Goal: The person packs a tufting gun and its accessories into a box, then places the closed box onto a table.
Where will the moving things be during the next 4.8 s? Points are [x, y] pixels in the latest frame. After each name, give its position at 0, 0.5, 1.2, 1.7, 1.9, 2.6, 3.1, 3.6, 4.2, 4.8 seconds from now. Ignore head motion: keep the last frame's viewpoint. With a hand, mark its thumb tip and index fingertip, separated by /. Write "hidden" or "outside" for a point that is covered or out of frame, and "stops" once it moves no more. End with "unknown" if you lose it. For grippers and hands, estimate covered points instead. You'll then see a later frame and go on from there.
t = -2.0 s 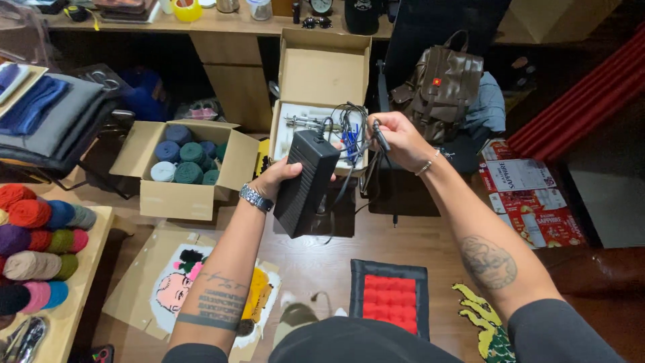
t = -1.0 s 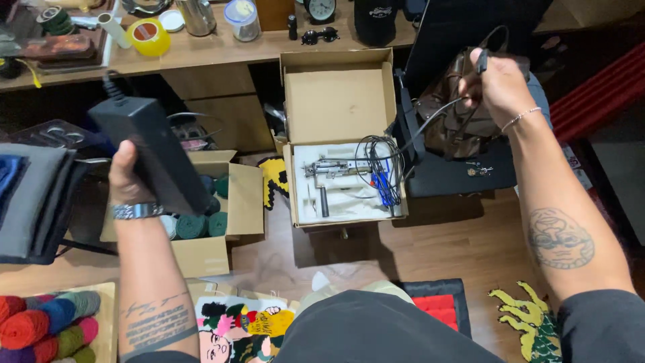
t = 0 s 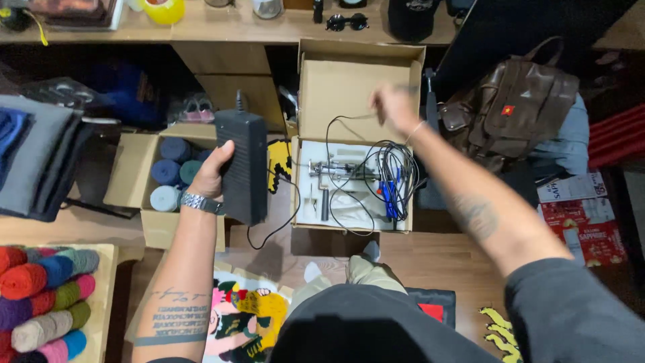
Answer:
black power adapter brick with cable: [243, 166] [277, 169] [274, 186] [315, 175] [332, 180] [332, 177] [336, 165] [333, 207] [360, 234] [363, 250]
black power cord with two-prong plug: [343, 141] [346, 164] [363, 80] [367, 109] stops
left hand: [228, 143]/[250, 141] [266, 142]/[292, 149] [260, 160]/[289, 161] [305, 145]/[336, 148] [327, 150]/[354, 159] [329, 148]/[353, 151] [335, 137]/[351, 153] [346, 214]/[341, 198] [372, 213]/[374, 229] [350, 234]/[350, 239]
right hand: [382, 82]/[372, 104] [345, 202]/[342, 192] [366, 84]/[369, 50] [354, 169]/[345, 132] [356, 182]/[343, 160] [394, 163]/[381, 153] [369, 175]/[370, 187] [431, 232]/[432, 231] [396, 255]/[404, 219] [391, 254]/[389, 241]

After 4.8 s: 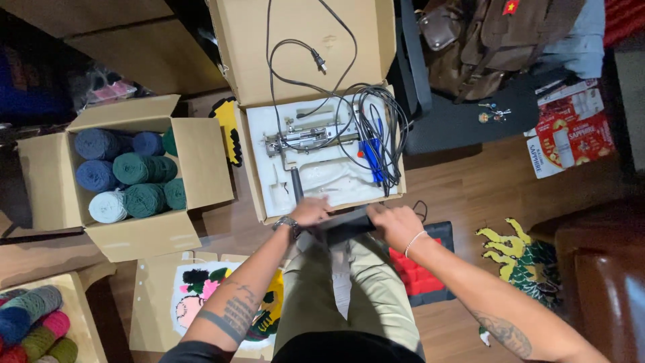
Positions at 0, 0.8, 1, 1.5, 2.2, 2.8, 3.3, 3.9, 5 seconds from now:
black power adapter brick with cable: [345, 225] [325, 196] [334, 193] [334, 198] [324, 198] [330, 195] [330, 193] [339, 188] [340, 191]
left hand: [328, 205]/[329, 209] [303, 196]/[289, 189] [326, 173]/[321, 165] [347, 179]/[340, 171] [348, 175]/[350, 173] [349, 173]/[347, 175] [348, 173]/[345, 178] [352, 171]/[347, 166] [344, 197]/[347, 173]
right hand: [378, 229]/[373, 213] [356, 196]/[360, 194] [355, 198]/[355, 189] [358, 204]/[351, 183] [357, 199]/[348, 180] [370, 212]/[373, 193] [355, 201]/[358, 185] [357, 196]/[364, 175] [416, 225]/[420, 226]

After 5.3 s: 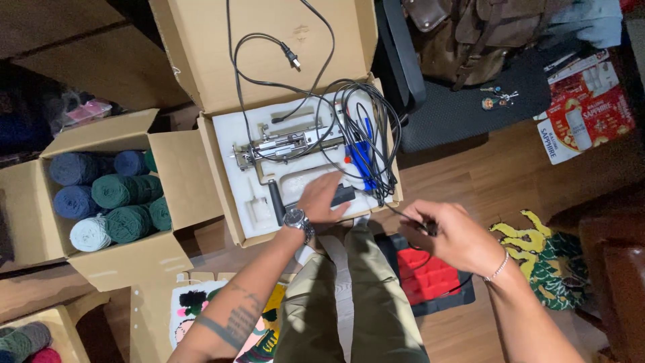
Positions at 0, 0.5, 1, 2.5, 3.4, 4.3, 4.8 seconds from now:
left hand: [346, 203]/[337, 169] [308, 181]/[308, 177] [282, 186]/[287, 187] [286, 179]/[286, 172] [265, 172]/[260, 178] [261, 177]/[267, 183] [263, 169]/[270, 173]
right hand: [403, 234]/[405, 225] [375, 190]/[374, 181] [397, 202]/[415, 178] [355, 194]/[359, 198] unknown

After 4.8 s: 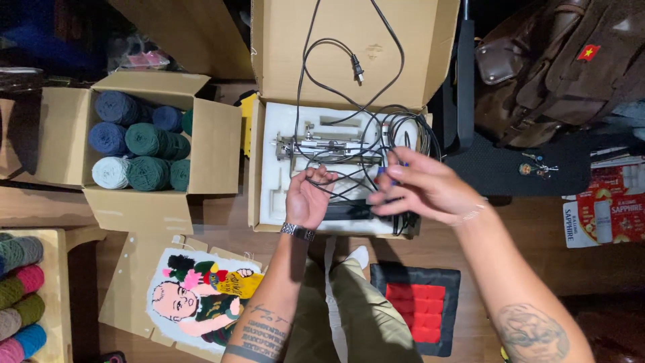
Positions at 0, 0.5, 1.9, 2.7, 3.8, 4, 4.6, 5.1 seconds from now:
left hand: [302, 171]/[308, 176] [328, 176]/[338, 177] [289, 180]/[297, 191] [284, 187]/[302, 203] [296, 182]/[298, 199] [293, 184]/[294, 202] [306, 192]/[314, 203] [315, 187]/[318, 192]
right hand: [395, 168]/[390, 165] [348, 147]/[373, 112] [396, 226]/[387, 215] [326, 234]/[342, 194] [354, 220]/[351, 197] [357, 202]/[356, 207] [345, 225]/[367, 193] [369, 202]/[368, 192]

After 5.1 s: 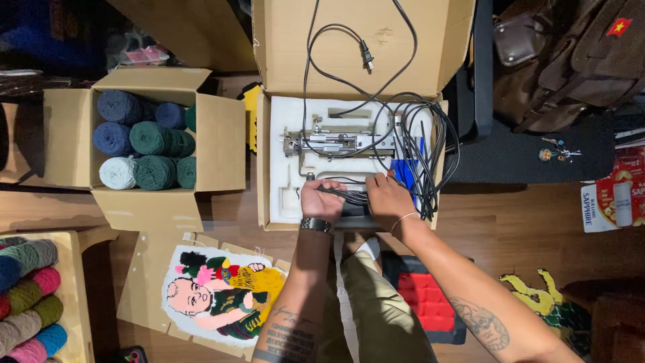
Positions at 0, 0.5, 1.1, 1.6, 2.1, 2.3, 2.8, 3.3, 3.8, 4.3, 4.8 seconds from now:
left hand: [317, 180]/[320, 185] [324, 195]/[318, 182] [338, 185]/[336, 181] [337, 194]/[333, 177] [322, 192]/[330, 170] [321, 191]/[338, 166] [335, 185]/[334, 184] [348, 192]/[353, 177] [356, 210]/[357, 178] [358, 203]/[353, 172] [347, 170]/[344, 158]
right hand: [373, 195]/[372, 184] [365, 186]/[364, 183] [370, 197]/[372, 179] [372, 191]/[370, 177] [363, 186]/[364, 185] [366, 181]/[364, 179] [374, 201]/[383, 180] [380, 192]/[376, 182] [379, 181]/[375, 179] [367, 189]/[374, 172] [420, 171]/[463, 153]

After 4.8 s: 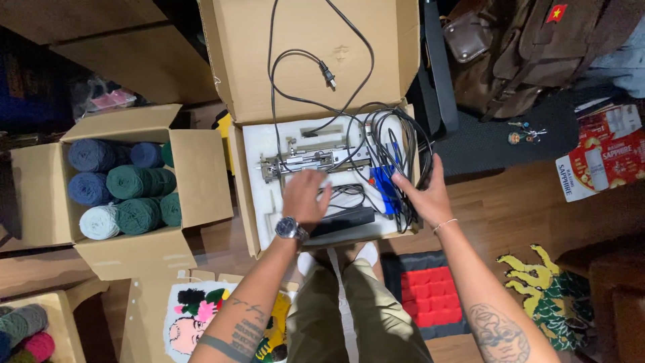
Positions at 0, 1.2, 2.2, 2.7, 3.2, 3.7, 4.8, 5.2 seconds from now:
black power cord with two-prong plug: [319, 69] [308, 106] [284, 122] [219, 180] [151, 160] [247, 268] [121, 162] [226, 246]
left hand: [329, 186]/[324, 175] [246, 196]/[244, 186] [253, 157]/[266, 141] outside/[117, 335] [41, 158]/[58, 140] outside unknown
right hand: [398, 177]/[436, 155] [323, 128]/[328, 120] [307, 160]/[299, 150] [243, 164]/[229, 150] [222, 326]/[207, 308] [289, 361]/[260, 326] [190, 310]/[175, 294] outside

